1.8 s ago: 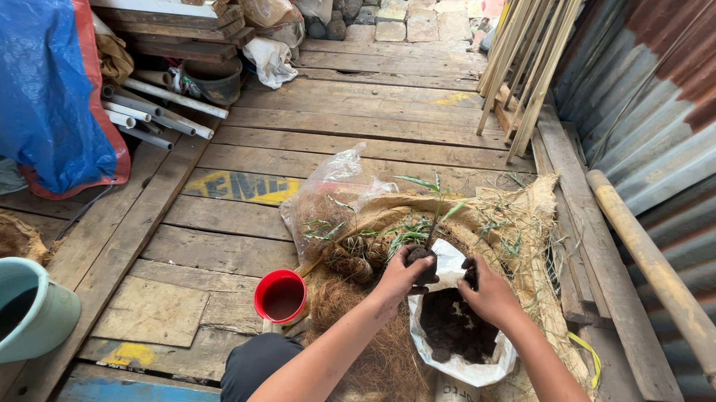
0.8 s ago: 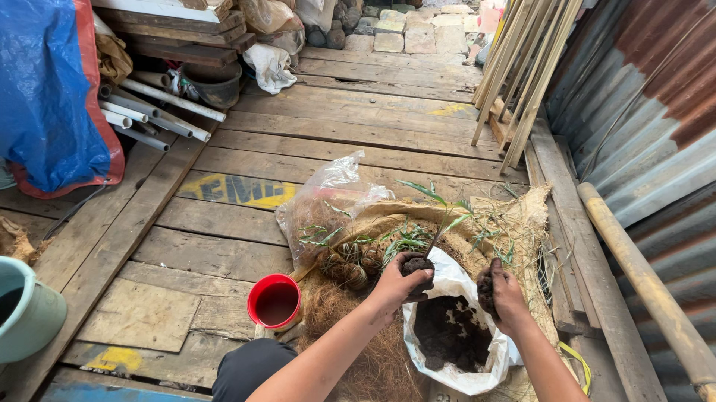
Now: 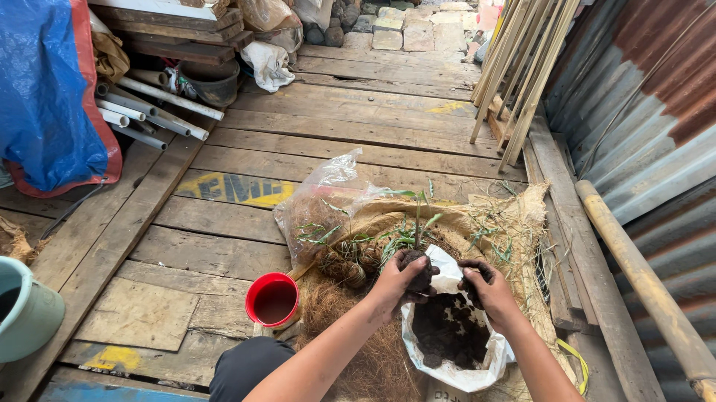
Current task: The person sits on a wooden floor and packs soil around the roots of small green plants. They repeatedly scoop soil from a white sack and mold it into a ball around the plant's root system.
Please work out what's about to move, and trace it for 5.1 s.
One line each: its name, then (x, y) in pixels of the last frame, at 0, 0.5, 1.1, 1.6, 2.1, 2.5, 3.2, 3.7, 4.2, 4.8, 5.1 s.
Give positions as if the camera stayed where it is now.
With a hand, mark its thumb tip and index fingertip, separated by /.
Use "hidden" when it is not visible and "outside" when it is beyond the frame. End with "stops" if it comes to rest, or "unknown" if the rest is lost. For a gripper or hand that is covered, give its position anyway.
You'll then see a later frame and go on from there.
green seedling with soil root ball: (415, 267) (417, 268) (418, 265) (414, 270) (420, 276) (422, 279) (405, 254) (405, 251) (402, 248) (395, 241) (402, 246)
handful of dark soil: (475, 281) (477, 281) (475, 272) (461, 266) (462, 270) (466, 270) (442, 291) (430, 281) (424, 281) (424, 283) (453, 265)
left hand: (424, 258)/(417, 255) (418, 254)/(421, 254) (408, 248)/(420, 251) (400, 253)/(420, 256) (408, 255)/(424, 258) (412, 257)/(428, 264) (395, 241)/(398, 240) (400, 242)/(398, 237) (397, 240)/(391, 234) (389, 233)/(385, 225) (410, 245)/(402, 230)
right hand: (466, 270)/(460, 267) (465, 266)/(473, 291) (469, 270)/(470, 262) (464, 262)/(459, 254) (451, 265)/(448, 258) (450, 269)/(451, 270) (426, 298)/(426, 288) (412, 280)/(418, 272) (408, 280)/(410, 270) (407, 278)/(404, 279) (433, 261)/(433, 255)

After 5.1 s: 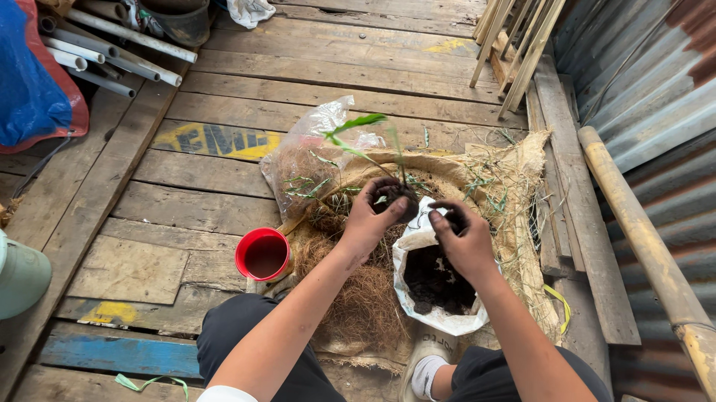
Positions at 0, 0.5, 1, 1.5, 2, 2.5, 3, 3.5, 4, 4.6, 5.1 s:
green seedling with soil root ball: (397, 202) (403, 214) (364, 203) (380, 211) (377, 209) (383, 211) (376, 204) (369, 199) (361, 194) (396, 216) (408, 225)
handful of dark soil: (452, 221) (460, 217) (435, 230) (410, 205) hidden hidden hidden hidden hidden hidden hidden
left hand: (406, 202)/(398, 184) (419, 229)/(410, 207) (365, 197)/(361, 187) (379, 210)/(377, 194) (366, 197)/(376, 190) (373, 201)/(383, 191) (370, 195)/(376, 188) (375, 198)/(370, 176) (389, 210)/(360, 172) (412, 247)/(396, 187) (422, 252)/(409, 190)
right hand: (431, 217)/(431, 211) (441, 216)/(443, 213) (434, 221)/(419, 208) (400, 212)/(407, 188) (385, 247)/(393, 205) (392, 243)/(394, 219) (377, 263)/(374, 228) (407, 240)/(405, 226) (408, 238)/(399, 223) (425, 215)/(395, 197) (429, 213)/(412, 209)

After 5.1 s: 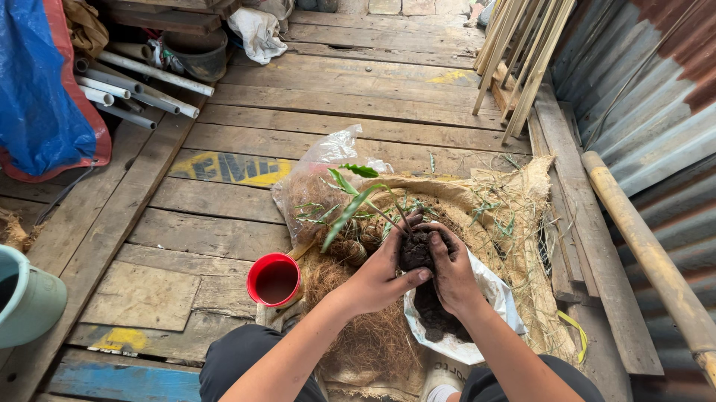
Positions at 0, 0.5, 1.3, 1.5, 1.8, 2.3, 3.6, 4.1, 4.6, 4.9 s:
green seedling with soil root ball: (416, 249) (416, 238) (405, 240) (406, 241) (398, 242) (415, 239) (407, 259) (413, 269) (405, 265) (396, 256)
left hand: (430, 275)/(416, 215) (420, 253)/(404, 213) (406, 242)/(405, 226) (404, 242)/(407, 227) (395, 238)/(397, 226) (415, 242)/(405, 217) (393, 252)/(409, 239) (411, 261)/(422, 250) (427, 283)/(412, 256) (373, 256)/(393, 228)
right hand: (436, 237)/(419, 233) (444, 231)/(421, 223) (415, 249)/(411, 226) (413, 248)/(412, 225) (403, 251)/(404, 223) (413, 261)/(422, 223) (404, 298)/(416, 238) (430, 276)/(420, 251) (433, 277)/(421, 248) (421, 281)/(418, 242)

